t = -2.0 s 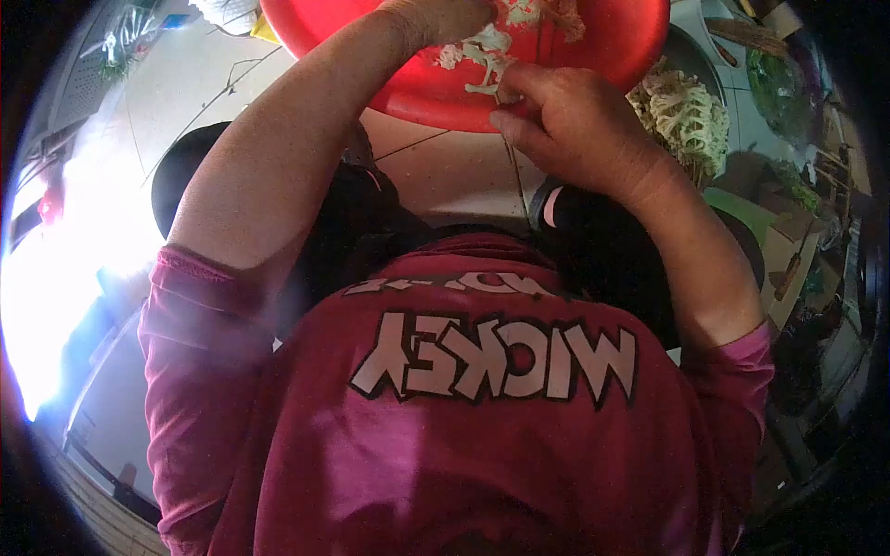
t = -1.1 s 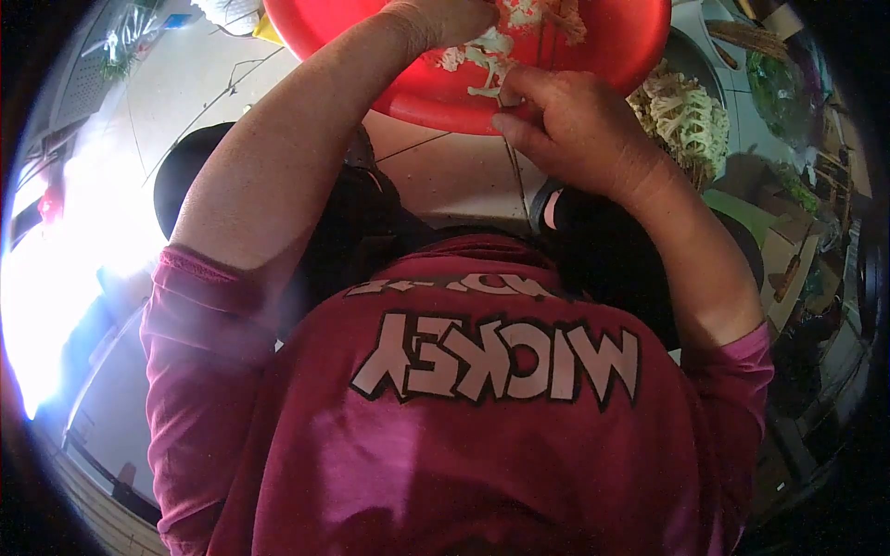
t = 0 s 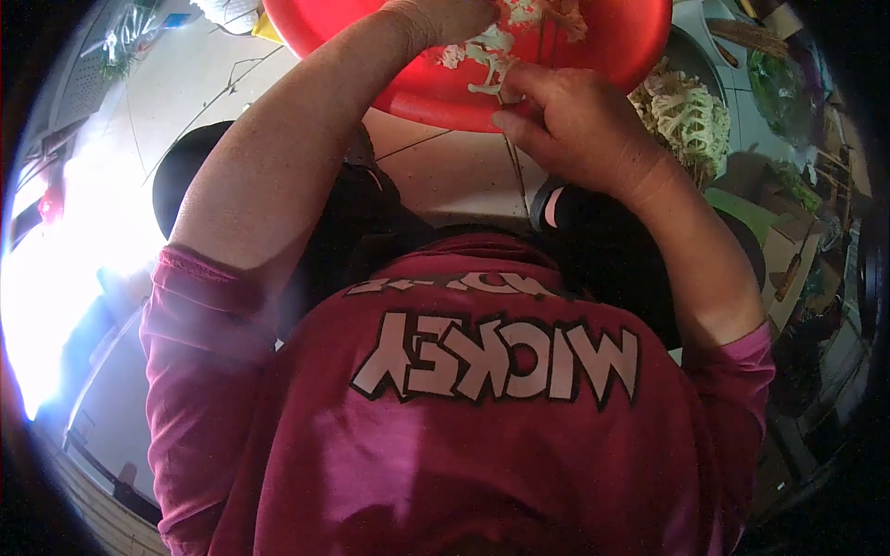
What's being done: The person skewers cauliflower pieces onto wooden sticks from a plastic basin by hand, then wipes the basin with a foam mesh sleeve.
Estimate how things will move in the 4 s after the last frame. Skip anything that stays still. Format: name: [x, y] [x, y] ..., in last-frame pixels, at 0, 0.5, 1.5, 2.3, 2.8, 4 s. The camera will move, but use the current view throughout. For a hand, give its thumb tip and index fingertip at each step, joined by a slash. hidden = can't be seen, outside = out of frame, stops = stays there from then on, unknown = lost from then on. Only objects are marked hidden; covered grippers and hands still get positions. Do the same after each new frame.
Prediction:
left hand: [464, 21]/[456, 14] [473, 18]/[464, 14] [467, 23]/[464, 14] [470, 19]/[465, 13] [477, 20]/[480, 12] [469, 23]/[469, 14]

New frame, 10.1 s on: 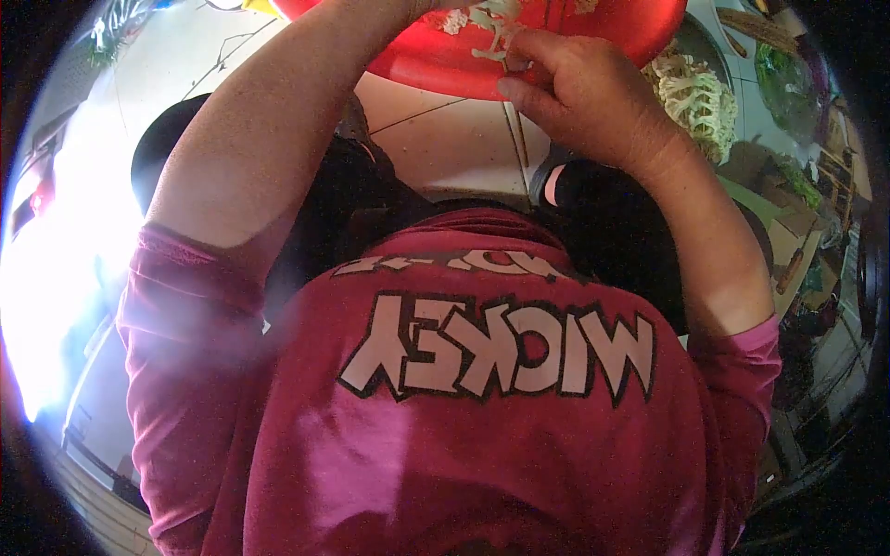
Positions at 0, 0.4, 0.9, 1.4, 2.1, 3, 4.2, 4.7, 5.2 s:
cauliflower skewer: [496, 22] [495, 21] [494, 18] [493, 20] [493, 20] [492, 18] [494, 3] outside outside

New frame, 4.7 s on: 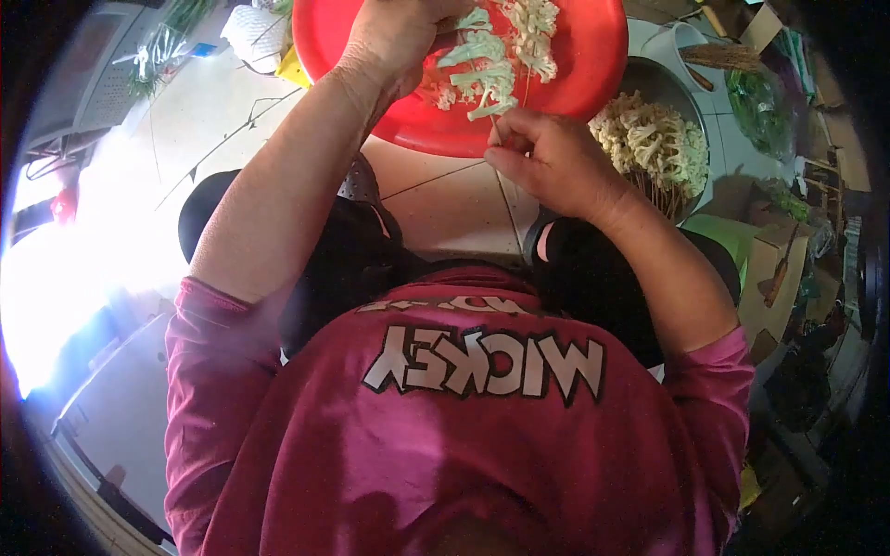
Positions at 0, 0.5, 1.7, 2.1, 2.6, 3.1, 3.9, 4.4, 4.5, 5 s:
cauliflower skewer: [483, 64] [476, 56] [456, 43] [455, 47] [455, 45] [458, 46] [460, 40] [455, 37] [455, 37] [478, 22]
right hand: [492, 152]/[505, 140] [508, 164]/[516, 161] [496, 136]/[502, 135] [491, 141]/[498, 142] [484, 140]/[493, 141] [482, 144]/[491, 146] [481, 133]/[492, 135] [476, 133]/[487, 134] [476, 135]/[487, 136] [495, 119]/[499, 117]

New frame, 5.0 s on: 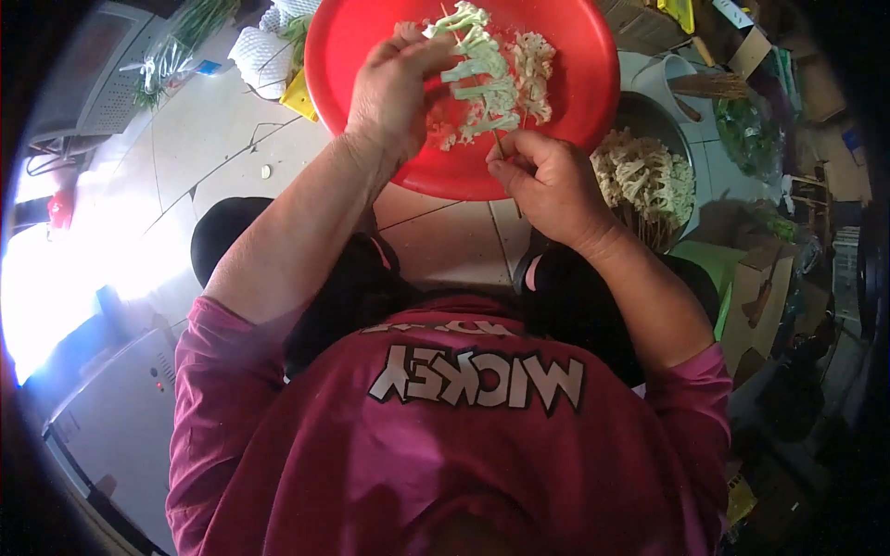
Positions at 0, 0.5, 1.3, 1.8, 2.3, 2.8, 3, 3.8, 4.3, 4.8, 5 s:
cauliflower skewer: [483, 72] [492, 65] [488, 69] [490, 66] [545, 57] [537, 71] stops
cauliflower floret: hidden hidden hidden hidden hidden hidden hidden [463, 70] [480, 52] [525, 66] [520, 82]
left hand: [439, 43]/[443, 40] [485, 88]/[472, 63] [486, 99]/[474, 69] [485, 130]/[476, 65] [442, 73]/[433, 47] [430, 125]/[435, 109] [437, 133]/[441, 114] [477, 71]/[473, 74] [494, 61]/[490, 57] [519, 76]/[519, 64] [517, 89]/[508, 79]
right hand: [495, 167]/[498, 165] [496, 167]/[498, 159] [498, 162]/[500, 154] [505, 158]/[507, 146] [543, 119]/[545, 120] [548, 132]/[559, 130] [544, 133]/[552, 129] [531, 144]/[531, 135] [648, 41]/[640, 43] outside outside

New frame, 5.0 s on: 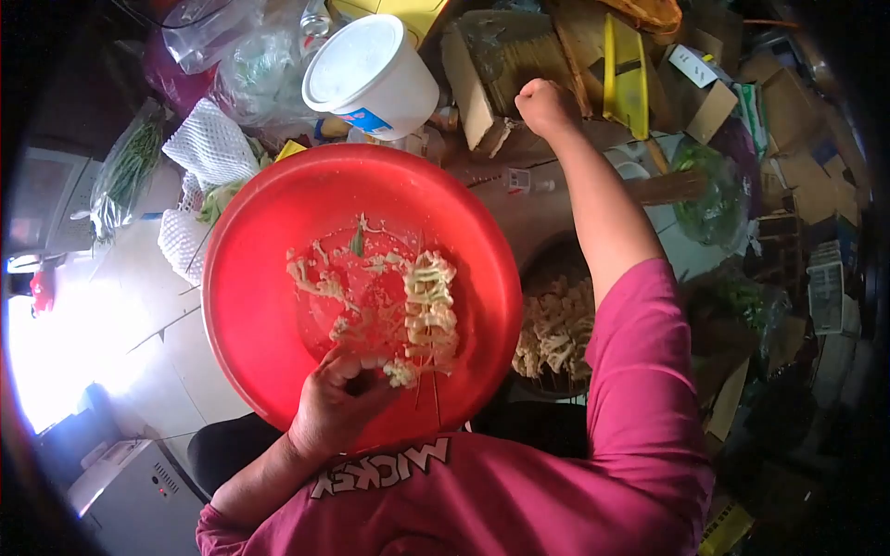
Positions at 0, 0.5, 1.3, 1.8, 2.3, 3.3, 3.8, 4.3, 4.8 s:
cauliflower floret: [399, 373] [410, 365] [446, 412] [449, 502] [265, 428] [228, 398] [265, 391] [362, 444] [383, 418]
bunch of wooden skewers: hidden hidden [574, 233] [309, 554] outside stops
single wooden skewer: hidden hidden hidden hidden [404, 396] [346, 436] [356, 433] [327, 426] [347, 404]
left hand: [394, 388]/[388, 369] [408, 377]/[400, 360] [435, 427]/[446, 413] [431, 514]/[438, 488] [258, 438]/[284, 430] [223, 407]/[243, 401] [257, 402]/[276, 397] [353, 451]/[366, 444] [339, 384]/[336, 369]
right hand: [523, 98]/[523, 101] [508, 104]/[507, 105] [590, 203]/[595, 216] [447, 430]/[463, 420] [445, 421]/[462, 412] [438, 486]/[427, 476] [431, 476]/[422, 463] [399, 465]/[397, 446] [417, 451]/[413, 431]

